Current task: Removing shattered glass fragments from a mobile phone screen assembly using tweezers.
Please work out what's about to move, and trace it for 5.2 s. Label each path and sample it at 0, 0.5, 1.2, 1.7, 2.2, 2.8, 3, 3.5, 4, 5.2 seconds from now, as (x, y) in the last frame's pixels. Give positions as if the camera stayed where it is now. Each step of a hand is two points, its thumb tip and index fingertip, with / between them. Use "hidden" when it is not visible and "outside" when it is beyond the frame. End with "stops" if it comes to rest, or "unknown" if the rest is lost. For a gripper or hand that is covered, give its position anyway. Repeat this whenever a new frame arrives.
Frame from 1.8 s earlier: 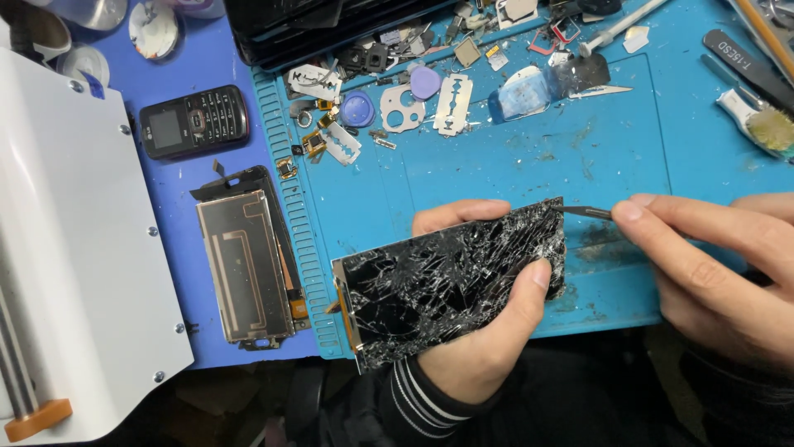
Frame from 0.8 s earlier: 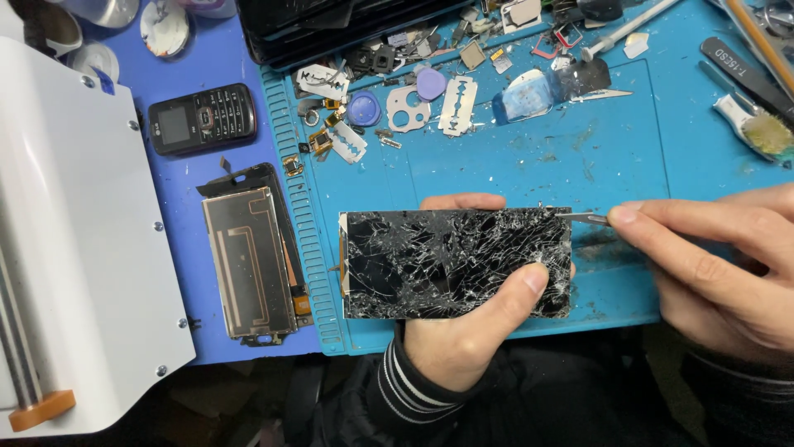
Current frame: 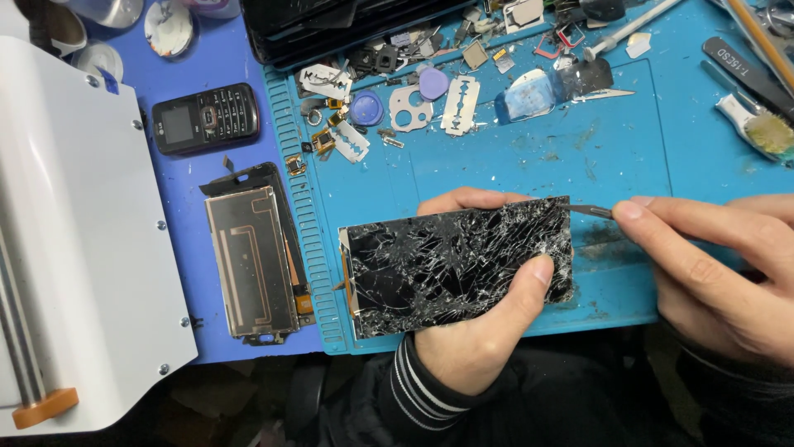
shattered black phone screen: (459, 264) (460, 266) (462, 263) (466, 257) (467, 255) (469, 256) (470, 256) (467, 268) (466, 267) (482, 258)
thin metal scalpel: (599, 212) (604, 219) (600, 221) (633, 214) (623, 210) (618, 216) (616, 216) (615, 219) (611, 225) (624, 230)
left hand: (539, 272)/(497, 201) (539, 274)/(507, 206) (538, 273)/(506, 206) (538, 273)/(507, 198) (543, 273)/(501, 190) (547, 269)/(501, 188) (546, 272)/(500, 189) (545, 270)/(510, 205) (541, 277)/(509, 210) (557, 294)/(521, 188)
right hand: (667, 246)/(625, 219) (671, 246)/(630, 221) (668, 251)/(622, 225) (651, 221)/(661, 199) (706, 264)/(646, 196) (704, 270)/(646, 212) (705, 272)/(643, 212) (701, 272)/(640, 220) (686, 268)/(634, 228) (701, 245)/(642, 217)

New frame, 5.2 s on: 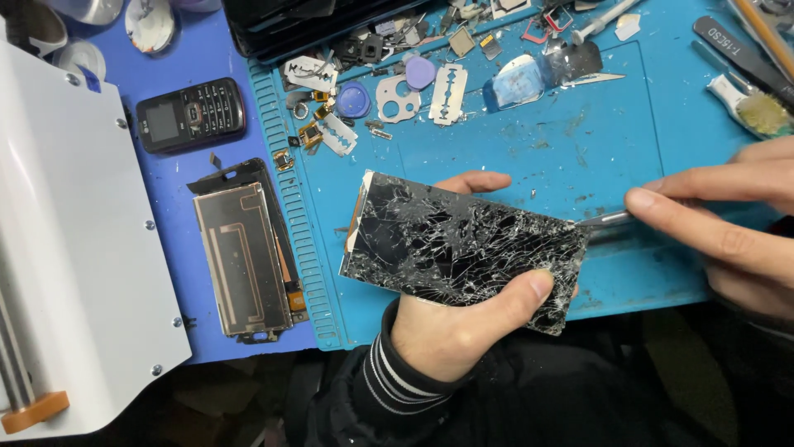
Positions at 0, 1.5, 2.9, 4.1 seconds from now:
shattered black phone screen: (463, 251) (458, 251) (439, 268) (452, 273)
thin metal scalpel: (614, 219) (625, 206) hidden (674, 187)
left hand: (537, 284)/(500, 180) (536, 277)/(487, 180) (507, 281)/(459, 194) (534, 287)/(491, 197)
right hand: (693, 230)/(630, 204) (712, 248)/(653, 200) (631, 222)/(573, 174) (690, 196)/(685, 165)

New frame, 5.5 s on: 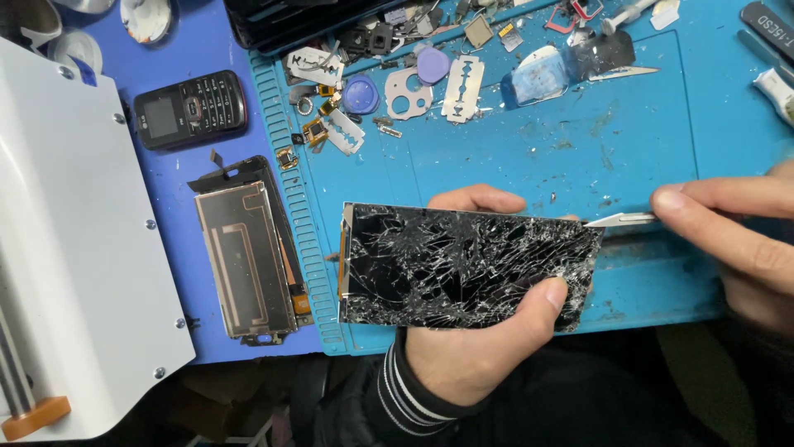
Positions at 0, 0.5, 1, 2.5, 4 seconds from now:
shattered black phone screen: (468, 269) (467, 269) (466, 266) (467, 263) (461, 286)
thin metal scalpel: (635, 220) (635, 221) (742, 150) (654, 205) (635, 215)
left hand: (549, 291)/(510, 202) (548, 295)/(508, 205) (544, 291)/(480, 173) (548, 280)/(490, 187) (549, 285)/(500, 213)
right hand: (714, 253)/(661, 207) (720, 267)/(662, 208) (766, 180)/(772, 137) (714, 274)/(680, 200) (712, 261)/(659, 216)

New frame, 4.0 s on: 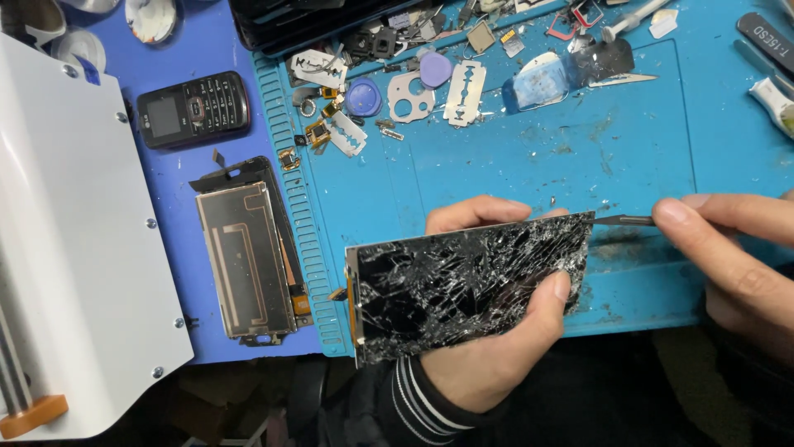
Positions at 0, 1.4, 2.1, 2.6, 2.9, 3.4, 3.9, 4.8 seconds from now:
shattered black phone screen: (469, 286) (471, 265) (451, 258) stops
thin metal scalpel: (636, 221) (625, 221) (611, 199) (600, 188) (585, 195) (599, 182) (596, 189) (616, 176)
left hand: (557, 286)/(510, 215) (547, 285)/(512, 206) (526, 274)/(479, 188) (523, 275)/(478, 188) (526, 277)/(481, 189) (527, 269)/(479, 183) stops
right hand: (710, 267)/(661, 223) (706, 273)/(650, 225) (660, 233)/(637, 203) (647, 229)/(621, 196) (651, 241)/(605, 200) (656, 231)/(620, 191) (662, 229)/(617, 198) (672, 227)/(639, 181)

